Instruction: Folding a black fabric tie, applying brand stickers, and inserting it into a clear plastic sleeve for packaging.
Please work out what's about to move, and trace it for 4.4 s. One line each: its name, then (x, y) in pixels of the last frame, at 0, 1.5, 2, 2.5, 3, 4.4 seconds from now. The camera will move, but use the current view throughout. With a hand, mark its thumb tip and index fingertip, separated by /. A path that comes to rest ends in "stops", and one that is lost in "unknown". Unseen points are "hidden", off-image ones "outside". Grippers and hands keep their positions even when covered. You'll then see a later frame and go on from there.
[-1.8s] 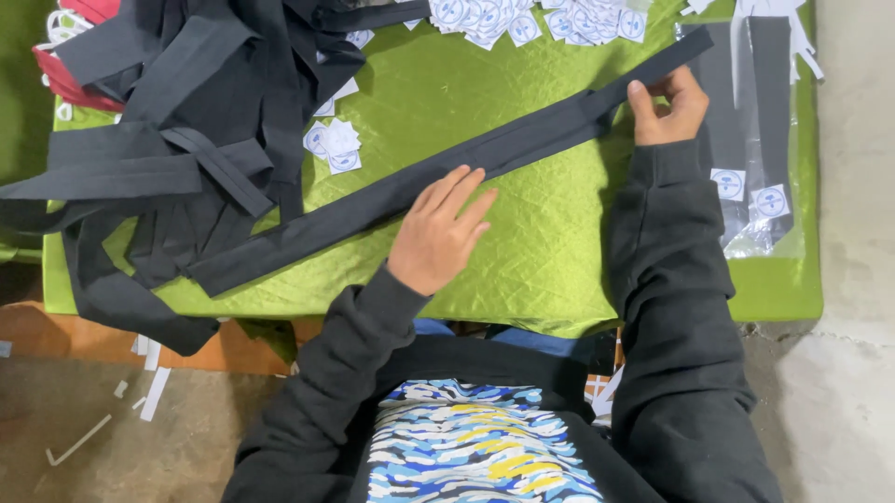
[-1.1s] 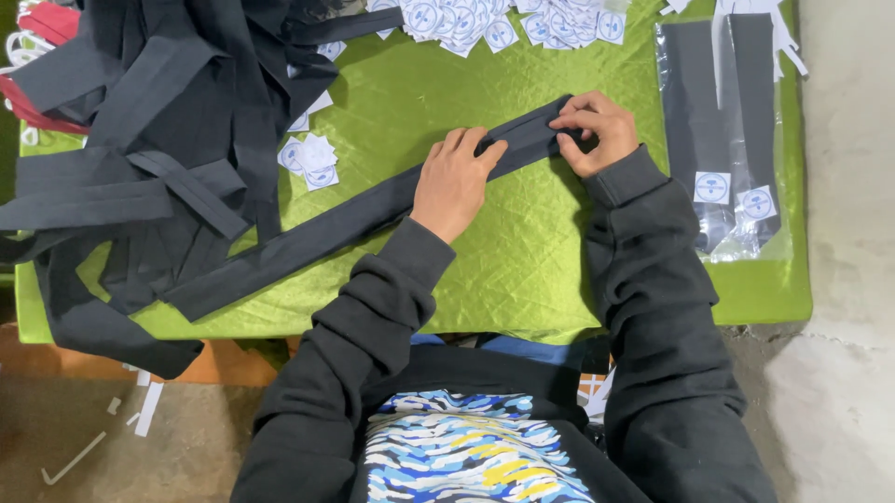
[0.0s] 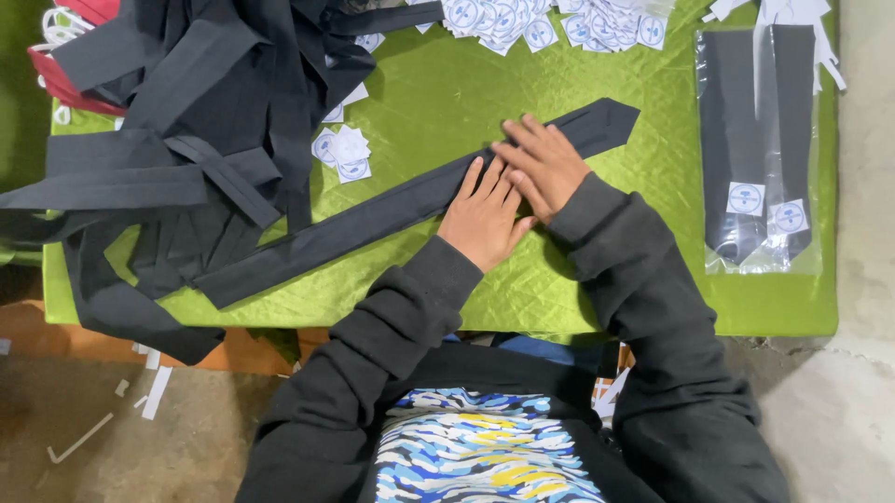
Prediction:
black fabric tie: (417, 200) (417, 201) (474, 187) (523, 154) (521, 158) (535, 188)
left hand: (537, 219)/(527, 166) (222, 297)/(164, 281) (354, 283)/(338, 225) (437, 233)/(448, 201) (423, 218)/(448, 198) (516, 272)/(506, 222)
right hand: (512, 175)/(496, 143) (539, 148)/(564, 96) (391, 258)/(391, 248) (601, 120)/(621, 94) (530, 183)/(522, 156) (552, 92)/(566, 64)

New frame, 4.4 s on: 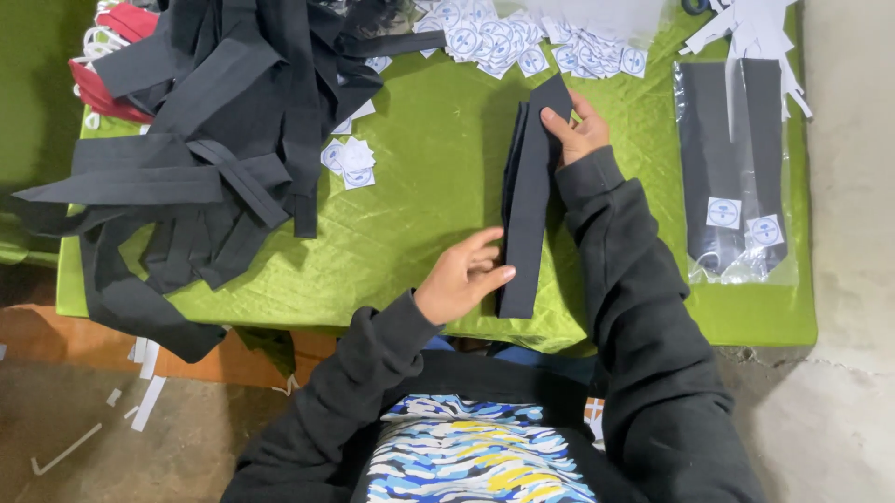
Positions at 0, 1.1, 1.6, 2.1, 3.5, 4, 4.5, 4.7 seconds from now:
black fabric tie: (530, 198) (515, 201) (516, 215) (535, 199) (525, 201) stops
white sticker with blue logo: hidden hidden hidden hidden hidden (346, 144) (534, 136) (537, 132)
left hand: (511, 273)/(502, 229) (502, 151)/(515, 168) (520, 160)/(527, 176) (546, 299)/(554, 299) (369, 170)/(351, 129) (358, 116)/(366, 122) (532, 122)/(535, 105) (528, 137)/(533, 113)
right hand: (546, 111)/(559, 88) (524, 123)/(524, 136) (566, 109)/(549, 144) (542, 121)/(545, 151) (601, 97)/(572, 108) (596, 98)/(576, 105) (539, 125)/(542, 130) (542, 122)/(545, 126)

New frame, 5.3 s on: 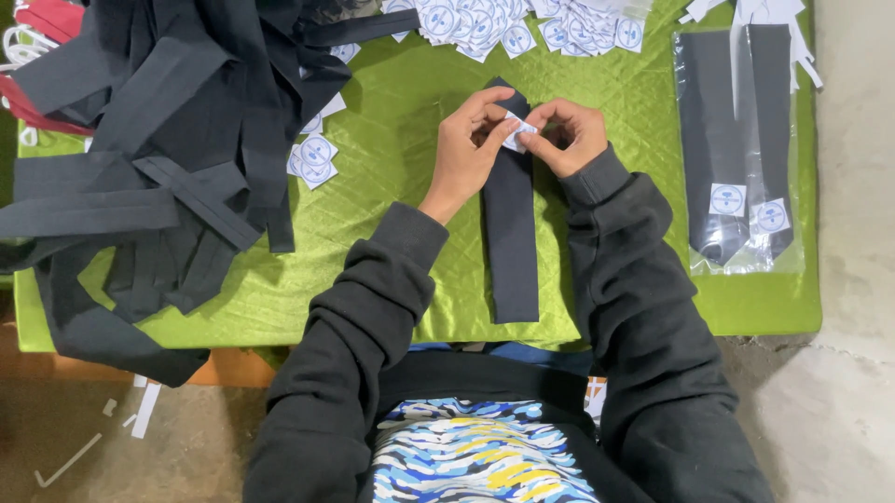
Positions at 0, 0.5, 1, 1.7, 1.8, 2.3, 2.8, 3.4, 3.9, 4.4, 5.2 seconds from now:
clear plastic sleeve: hidden hidden hidden hidden hidden hidden hidden hidden hidden outside (504, 4)
left hand: (514, 119)/(513, 94) (473, 109)/(464, 84) (483, 133)/(465, 93) (471, 134)/(472, 91) (473, 132)/(476, 92) (469, 136)/(485, 102) (441, 111)/(457, 91) (446, 107)/(459, 95) (444, 108)/(460, 97) (458, 45)/(470, 34) (478, 48)/(484, 39)
right hand: (521, 135)/(526, 125) (518, 126)/(528, 126) (538, 113)/(543, 119) (517, 129)/(529, 120) (512, 133)/(526, 118) (502, 148)/(517, 122) (537, 109)/(546, 103) outside unknown

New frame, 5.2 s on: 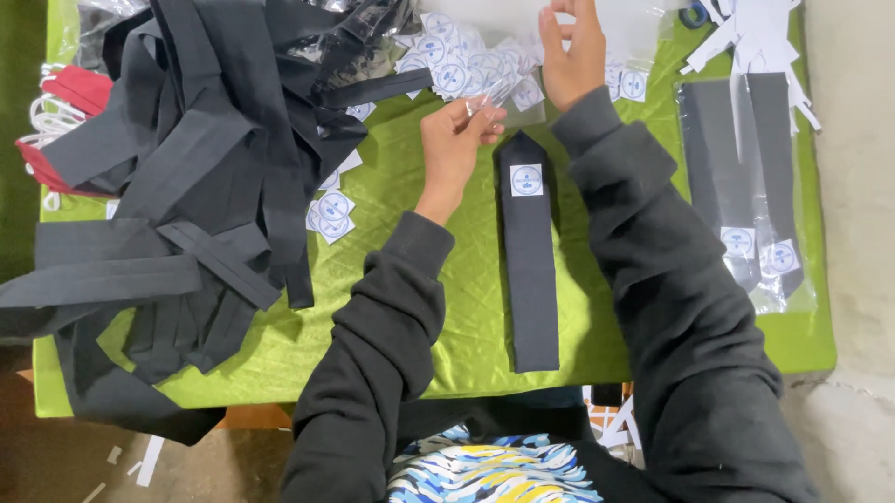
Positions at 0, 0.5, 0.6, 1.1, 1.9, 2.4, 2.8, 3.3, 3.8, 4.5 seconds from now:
black fabric tie: (530, 253) (530, 253) (530, 253) (530, 253) (529, 253) (527, 248) (531, 236) stops
clear plastic sleeve: (515, 67) (502, 85) (502, 87) (510, 93) (502, 86) (514, 89) (525, 93) (523, 98) (515, 97) (515, 102)
left hand: (491, 109)/(495, 100) (490, 116)/(494, 108) (497, 119)/(494, 108) (486, 131)/(483, 106) (479, 119)/(476, 107) (496, 126)/(491, 109) (493, 141)/(508, 111) (497, 146)/(503, 87) (501, 129)/(491, 123) (502, 132)/(511, 124)
right hand: (545, 17)/outside (521, 134)/(534, 107) (532, 122)/(538, 114) (534, 120)/(533, 120) (511, 166)/(534, 158) (514, 156)/(566, 96) (532, 143)/(565, 95) (525, 144)/(557, 97) (525, 138)/(538, 123) (531, 175)/(550, 133)

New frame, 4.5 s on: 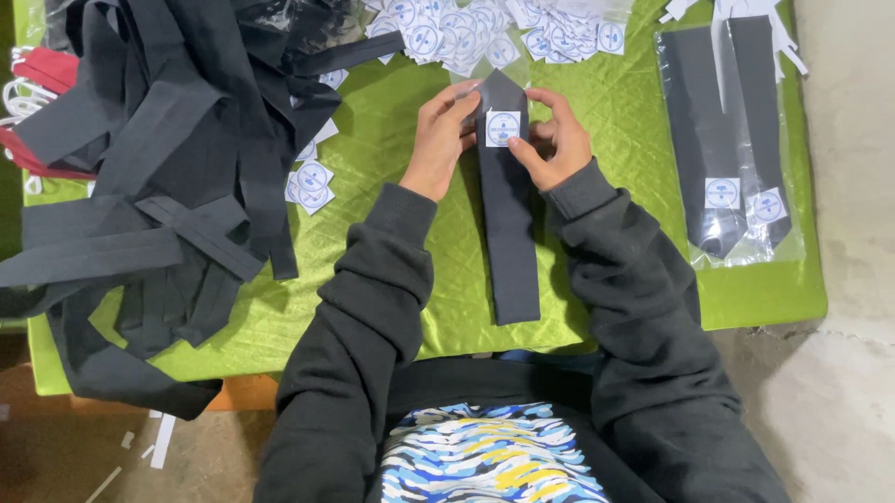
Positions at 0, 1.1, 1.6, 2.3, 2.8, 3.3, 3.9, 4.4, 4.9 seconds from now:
black fabric tie: (509, 197) (506, 199) (510, 210) (501, 226) (499, 231) (496, 226) (487, 214) stops
white sticker with blue logo: (502, 129) (500, 119) (500, 123) (497, 135) (486, 140) (479, 138) (479, 128) stops
clear plastic sleeve: (489, 61) (485, 77) (488, 81) (486, 99) (472, 118) (483, 156) (485, 186) (482, 194) (489, 200)
left hand: (478, 94)/(488, 86) (487, 114)/(483, 91) (480, 126)/(479, 92) (489, 152)/(480, 118) (491, 190)/(474, 155) (490, 240)/(467, 200) (481, 281)/(464, 236) (485, 289)/(472, 241) (492, 311)/(478, 257)
right hand: (510, 138)/(527, 93) (499, 308)/(515, 255) (514, 283)/(541, 235) (502, 236)/(530, 181) (513, 277)/(531, 223) (522, 296)/(539, 267) (507, 319)/(512, 298) (502, 306)/(511, 285) (510, 303)/(509, 300)

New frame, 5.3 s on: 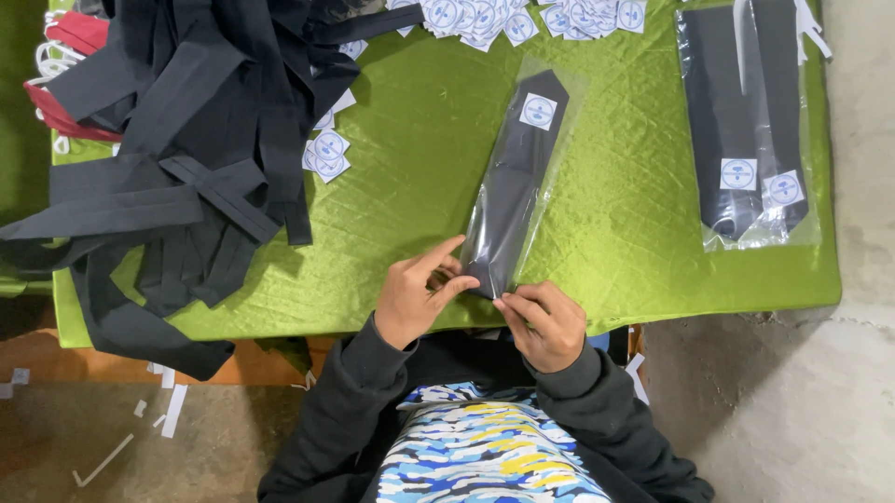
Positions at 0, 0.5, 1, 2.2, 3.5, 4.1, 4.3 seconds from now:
black fabric tie: (515, 183) (518, 201) (510, 190) (516, 171) stops
white sticker with blue logo: (538, 110) (557, 147) (559, 148) (552, 151) (552, 151) (552, 151) hidden
clear plastic sleeve: (520, 179) (529, 199) (521, 194) (526, 179) stops
left hand: (476, 284)/(462, 238) (449, 275)/(474, 262) (454, 304)/(471, 281) (473, 347)/(469, 285) (455, 319)/(472, 283) (447, 317)/(470, 284) (446, 318)/(470, 284)
right hand: (499, 297)/(500, 299) (481, 309)/(486, 303) (566, 192)/(564, 153) (442, 278)/(416, 243) (461, 238)/(436, 201) (498, 199)/(481, 161) (524, 168)/(511, 131)

